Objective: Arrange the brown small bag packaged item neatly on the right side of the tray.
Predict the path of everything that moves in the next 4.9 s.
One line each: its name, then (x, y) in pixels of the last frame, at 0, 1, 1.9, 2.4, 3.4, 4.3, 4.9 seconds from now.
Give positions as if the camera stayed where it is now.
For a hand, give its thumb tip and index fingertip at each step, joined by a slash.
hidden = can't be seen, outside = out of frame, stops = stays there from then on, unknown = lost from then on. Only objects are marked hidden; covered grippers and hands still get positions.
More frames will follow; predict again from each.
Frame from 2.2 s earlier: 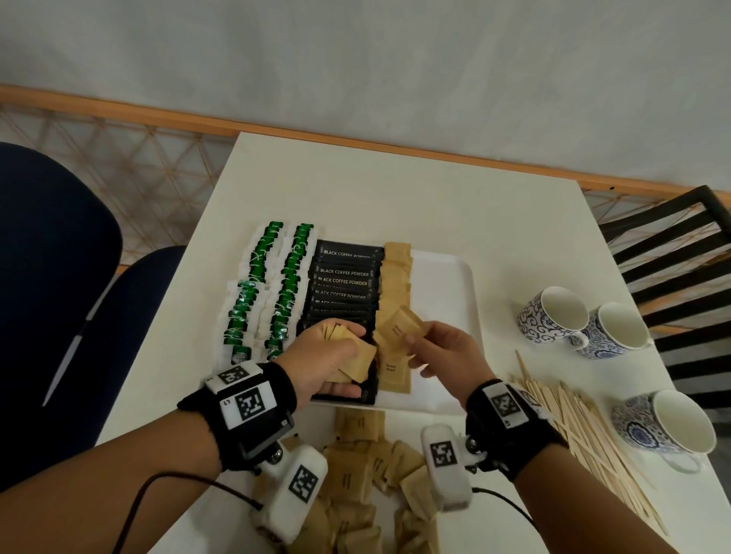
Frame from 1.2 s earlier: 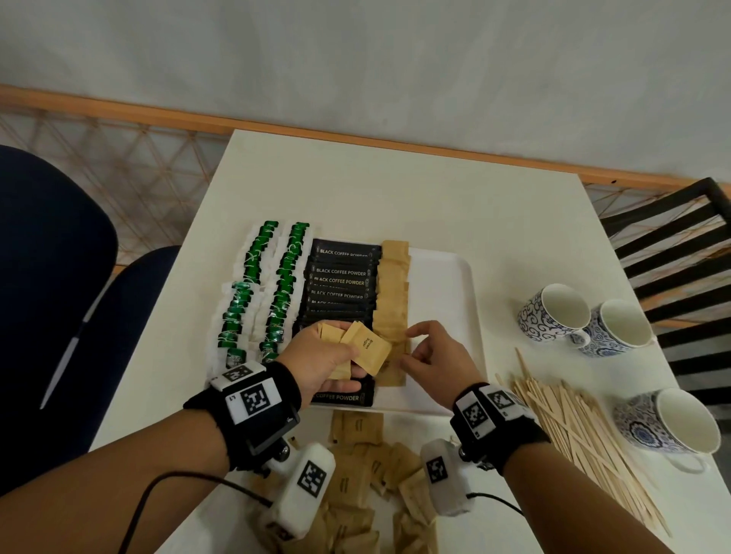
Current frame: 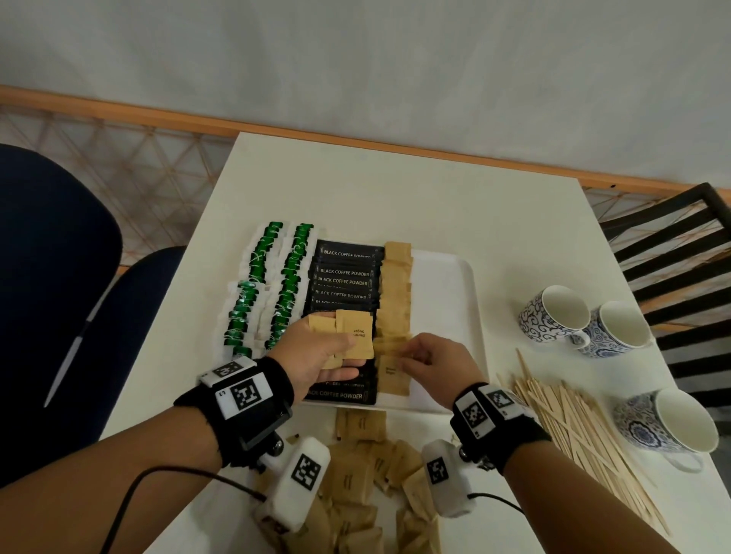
small stack of brown packets: (331, 338) (348, 335) (340, 326) (346, 327) hidden hidden hidden
brown sugar packet: (355, 334) (378, 355) (400, 374) (393, 355) hidden hidden hidden
brown sugar packet: hidden hidden hidden (346, 327) (398, 364) (398, 357) hidden
left hand: (355, 340)/(352, 322) (371, 349)/(380, 332) (344, 338)/(365, 323) (352, 342)/(350, 321) (375, 342)/(378, 333) (367, 343)/(372, 333) (374, 345)/(382, 330)
right hand: (401, 359)/(400, 355) (395, 352)/(380, 346) (414, 371)/(409, 369) (403, 357)/(397, 356) (405, 369)/(404, 366) (406, 376)/(407, 351) (410, 367)/(415, 325)

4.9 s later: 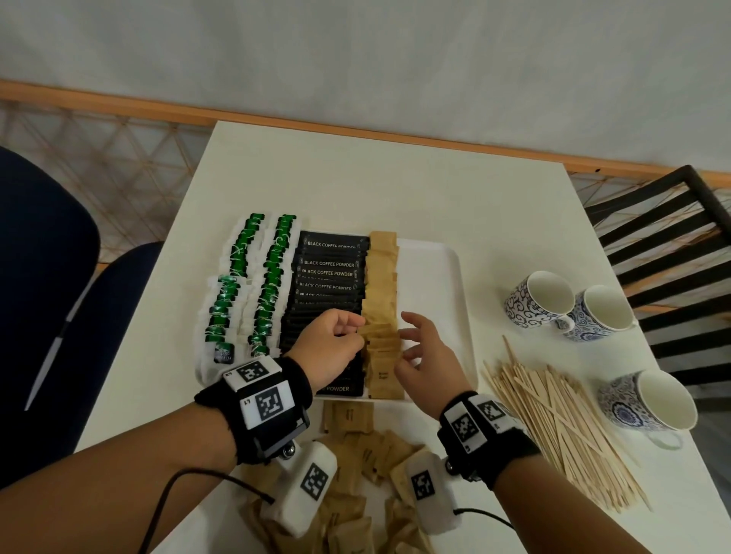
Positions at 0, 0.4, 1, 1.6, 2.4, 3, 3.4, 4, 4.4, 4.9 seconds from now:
pile of brown packets: (360, 480) (360, 480) (353, 502) (356, 456) (360, 460) stops
handful of brown packets: hidden hidden hidden hidden (328, 440) (340, 423) (354, 406) (356, 364) (356, 314) (353, 262)
brown sugar packet: hidden hidden hidden hidden (404, 429) (371, 401) (378, 376) (384, 343) (409, 274) (418, 252)
left hand: (360, 336)/(367, 321) (358, 335)/(363, 323) (290, 551)/(306, 403) (346, 517)/(340, 424) (324, 456)/(345, 421) (364, 423)/(361, 392) (370, 401)/(365, 382) (371, 354)/(372, 339) (366, 309)/(371, 295) (360, 262)/(360, 240)
right hand: (397, 357)/(401, 315) (410, 357)/(406, 316) outside/(409, 458) (369, 493)/(369, 416) (404, 437)/(393, 415) (362, 422)/(368, 400) (385, 370)/(376, 378) (390, 362)/(368, 314) (414, 285)/(422, 286) (428, 252)/(427, 247)

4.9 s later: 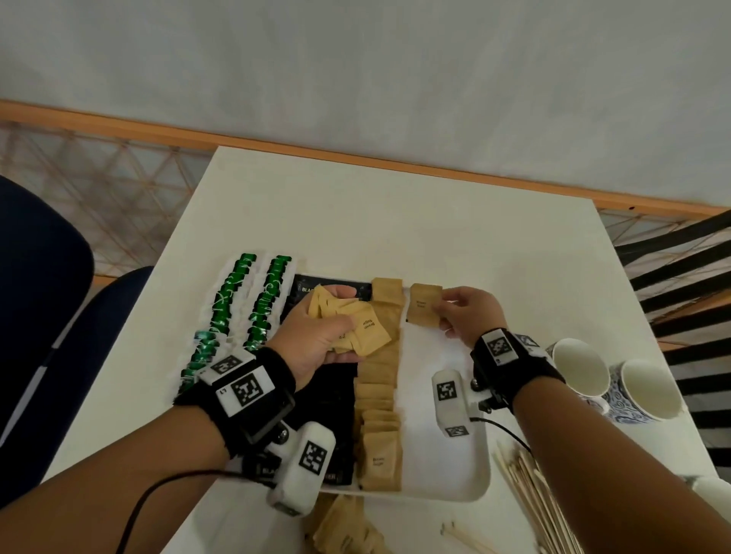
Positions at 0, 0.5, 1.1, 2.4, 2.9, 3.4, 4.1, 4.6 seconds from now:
handful of brown packets: (348, 322) (361, 322) (362, 322) (365, 317) (358, 317) (365, 325) (351, 324) (354, 325)
brown sugar packet: hidden (380, 326) (418, 323) stops
brown sugar packet: hidden hidden hidden hidden (402, 338) (401, 394) (408, 387) (416, 332)
brown sugar packet: hidden hidden hidden hidden hidden (384, 333) (368, 331) (371, 331)
left hand: (357, 322)/(358, 297) (371, 320)/(369, 296) (378, 320)/(375, 299) (381, 324)/(370, 295) (380, 311)/(372, 300) (382, 321)/(372, 308) (364, 319)/(356, 305) (366, 319)/(360, 304)
right hand: (437, 304)/(436, 301) (431, 297)/(436, 292) (414, 319)/(412, 310) (400, 301)/(400, 299) (390, 342)/(391, 313) (394, 363)/(384, 329) (413, 377)/(418, 377) (429, 330)/(434, 318)

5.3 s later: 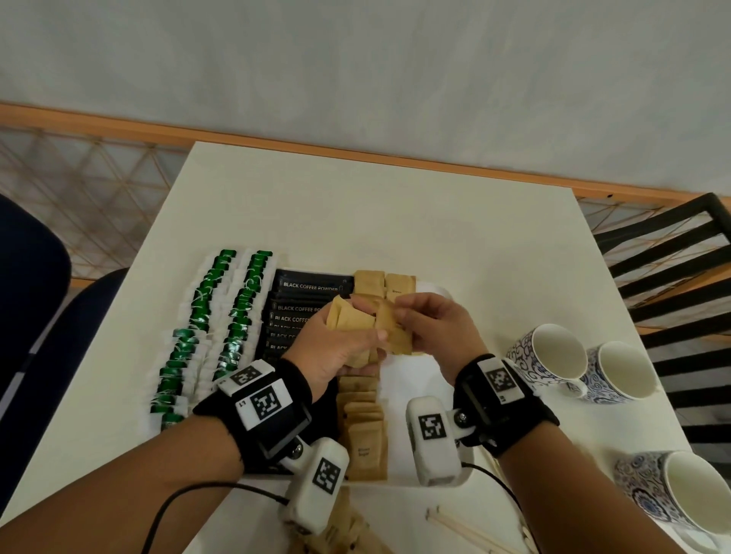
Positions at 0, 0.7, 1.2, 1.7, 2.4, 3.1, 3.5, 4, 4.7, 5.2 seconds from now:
brown sugar packet: (394, 328) (416, 352) (404, 337) (402, 328) hidden hidden hidden hidden hidden hidden
brown sugar packet: hidden hidden hidden (367, 332) (398, 332) (407, 339) (400, 341) hidden hidden hidden
brown sugar packet: hidden hidden hidden hidden hidden hidden (371, 321) (396, 352) (399, 358) hidden
brown sugar packet: hidden hidden hidden hidden hidden hidden hidden hidden (363, 328) (390, 344)
left hand: (389, 336)/(377, 313) (350, 331)/(364, 308) (357, 326)/(360, 306) (362, 334)/(362, 308) (390, 339)/(380, 314) (358, 324)/(367, 304) (361, 320)/(356, 302) (367, 324)/(371, 309) (350, 328)/(358, 303) (391, 343)/(383, 311)
right hand: (395, 312)/(395, 305) (420, 347)/(429, 332) (398, 321)/(420, 308) (393, 334)/(417, 304) (400, 329)/(409, 311) (414, 332)/(419, 333) (405, 327)/(420, 324) (404, 335)/(401, 333) (412, 345)/(416, 335) (394, 348)/(386, 330)

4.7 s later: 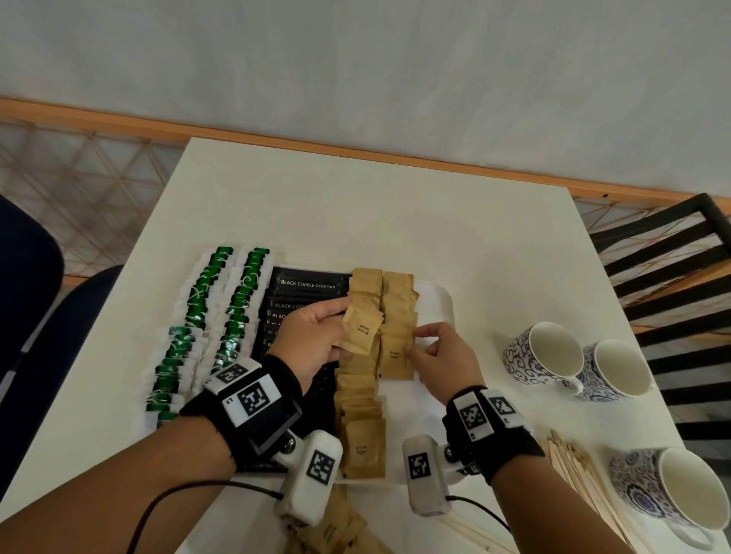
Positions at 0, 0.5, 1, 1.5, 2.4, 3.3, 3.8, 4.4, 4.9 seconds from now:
pile of brown packets: (339, 528) (339, 528) (339, 528) (339, 528) (339, 528) (339, 528) (344, 511) (343, 450) (341, 445)
brown sugar packet: (361, 326) (388, 341) (403, 368) (399, 380) stops
left hand: (348, 326)/(356, 301) (389, 340)/(382, 309) (381, 340)/(383, 323) (378, 342)/(386, 324) (369, 333)/(378, 319) (337, 457)/(347, 445) outside/(325, 530) outside/(294, 465) outside/(333, 510)
right hand: (410, 343)/(414, 333) (392, 345)/(384, 328) (418, 353)/(423, 340) (416, 363)/(416, 351) (423, 321)/(431, 293) (396, 516)/(384, 477) outside/(367, 534) outside/(359, 503) outside/(348, 517)

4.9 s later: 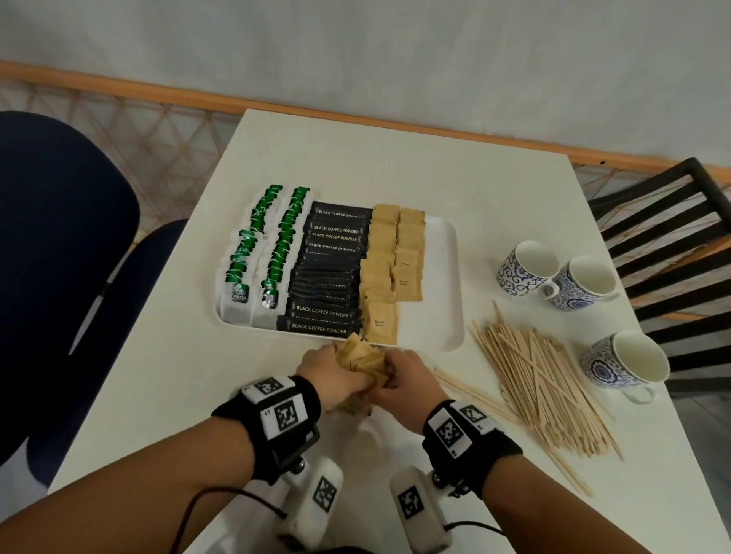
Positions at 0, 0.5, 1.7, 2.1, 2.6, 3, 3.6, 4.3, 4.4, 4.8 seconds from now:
pile of brown packets: (361, 363) (353, 367) (345, 309) (350, 307) (354, 312) (361, 308) (349, 296) (356, 300) (357, 300) (349, 298)
brown sugar packet: hidden hidden (438, 279) (433, 290) (430, 287) (404, 286) (412, 288) (409, 294) hidden hidden
brown sugar packet: hidden hidden hidden hidden hidden hidden (367, 284) (377, 289) (384, 286) (403, 287)
left hand: (379, 380)/(357, 364) (351, 342)/(356, 344) (352, 284)/(349, 277) (358, 278)/(355, 272) (364, 281)/(361, 277) (375, 280)/(370, 271) (355, 266)/(354, 262) (363, 278)/(362, 267) (369, 278)/(368, 267) (359, 275)/(359, 266)
right hand: (364, 391)/(367, 366) (360, 376)/(370, 346) (437, 286)/(429, 290) (438, 274)/(437, 274) (441, 269)/(439, 270) (402, 287)/(404, 268) (415, 280)/(420, 272) (397, 267)/(402, 262) (377, 287)/(388, 267) (402, 288)/(400, 280)

